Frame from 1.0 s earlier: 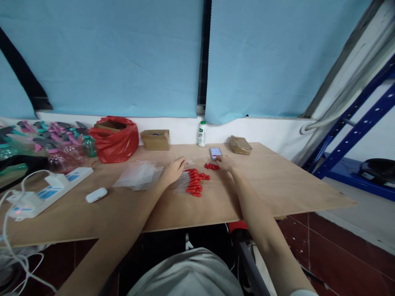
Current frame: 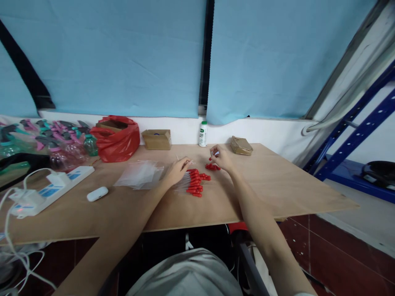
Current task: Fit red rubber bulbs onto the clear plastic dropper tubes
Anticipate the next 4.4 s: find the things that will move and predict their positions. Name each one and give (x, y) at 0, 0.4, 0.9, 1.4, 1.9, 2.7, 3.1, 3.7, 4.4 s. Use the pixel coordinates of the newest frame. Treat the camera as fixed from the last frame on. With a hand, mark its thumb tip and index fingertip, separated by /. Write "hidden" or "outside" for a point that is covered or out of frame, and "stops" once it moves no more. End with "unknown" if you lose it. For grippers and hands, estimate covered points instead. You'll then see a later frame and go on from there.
red rubber bulb: (211, 159) (195, 160) stops
left hand: (190, 163)/(191, 165) (190, 161)/(191, 164) (190, 160)/(192, 162) (191, 162)/(193, 162) (189, 159)/(192, 160) (189, 159)/(189, 162) (189, 159)/(189, 161) (189, 160)/(188, 161) (172, 147)/(178, 153)
right hand: (213, 158)/(211, 152) (195, 163)/(194, 158) (194, 163)/(194, 162) (194, 163)/(194, 163) (192, 161)/(193, 160) stops

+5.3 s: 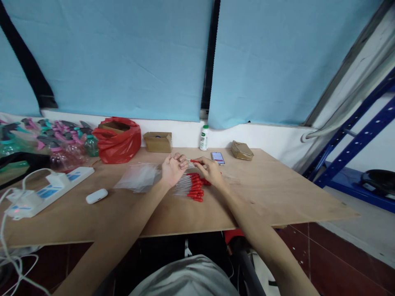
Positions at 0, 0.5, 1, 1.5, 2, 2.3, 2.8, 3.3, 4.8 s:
red rubber bulb: (194, 162) (194, 162) (194, 162) (194, 163) (194, 162) (193, 162) (193, 162) (193, 163) (194, 172)
clear plastic dropper tube: (187, 163) (187, 163) (187, 163) (187, 163) (187, 163) (185, 162) (186, 163) (186, 164) (186, 172)
left hand: (174, 152)/(177, 160) (174, 153)/(177, 161) (174, 154)/(177, 161) (174, 153)/(177, 161) (174, 152)/(176, 159) (171, 152)/(176, 158) (172, 153)/(176, 160) (174, 154)/(177, 161) (180, 160)/(183, 166)
right hand: (196, 164)/(193, 163) (195, 164)/(193, 164) (195, 164)/(193, 165) (195, 164)/(193, 165) (195, 163)/(193, 163) (193, 164)/(191, 162) (194, 163)/(192, 164) (194, 164)/(192, 166) (192, 168)/(194, 174)

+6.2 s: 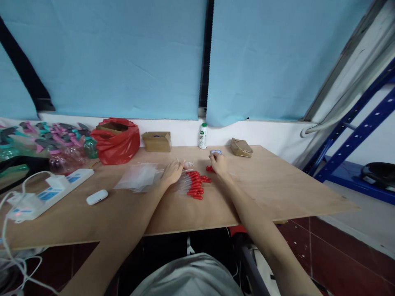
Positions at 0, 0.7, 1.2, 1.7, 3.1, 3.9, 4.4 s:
red rubber bulb: hidden (218, 167) (217, 167) (219, 161) (196, 164) stops
clear plastic dropper tube: hidden (177, 168) (178, 168) (179, 165) (189, 164) stops
left hand: (184, 161)/(186, 170) (178, 170)/(177, 171) (177, 171)/(179, 172) (178, 167)/(182, 167) (191, 164)/(192, 164) stops

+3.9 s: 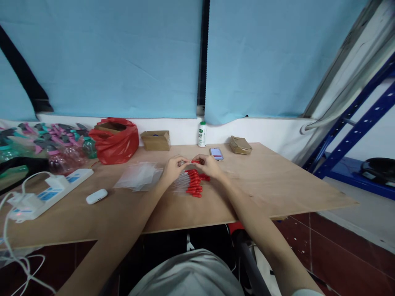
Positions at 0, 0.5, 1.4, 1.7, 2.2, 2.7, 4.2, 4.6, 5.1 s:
red rubber bulb: (193, 162) (192, 161) (196, 159) (195, 160) (192, 161) (193, 160) (192, 169) stops
clear plastic dropper tube: (187, 163) (186, 162) (188, 160) (187, 160) (184, 162) (185, 162) (183, 170) (183, 173) hidden
left hand: (190, 163)/(190, 162) (189, 161)/(189, 162) (171, 150)/(180, 155) (171, 150)/(176, 160) (168, 152)/(172, 160) (170, 153)/(174, 160) (166, 153)/(173, 158) (181, 162)/(183, 163) (186, 164)/(186, 168)
right hand: (194, 163)/(193, 162) (193, 163)/(193, 163) (194, 159)/(194, 159) (192, 161)/(191, 161) (189, 162)/(189, 161) (190, 162)/(191, 162) (189, 169)/(190, 169) (189, 176)/(190, 175) (201, 153)/(199, 161)

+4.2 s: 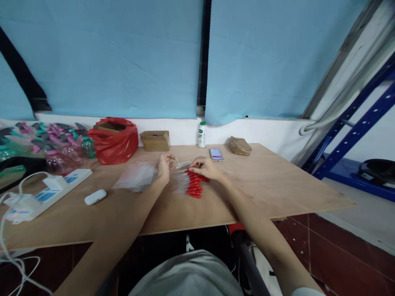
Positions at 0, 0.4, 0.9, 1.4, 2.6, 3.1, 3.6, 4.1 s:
red rubber bulb: hidden hidden hidden hidden hidden (217, 158) (195, 159) (194, 159)
clear plastic dropper tube: hidden hidden hidden hidden (178, 168) (182, 163) (188, 161) (188, 160)
left hand: (165, 154)/(172, 158) (181, 163)/(182, 164) (186, 165)/(186, 169) (181, 164)/(181, 168) (179, 170)/(179, 170) (181, 163)/(184, 162) (187, 162)/(190, 160) (188, 161)/(190, 163)
right hand: (189, 170)/(190, 170) (189, 176)/(190, 175) (201, 154)/(199, 162) (209, 150)/(207, 158) unknown

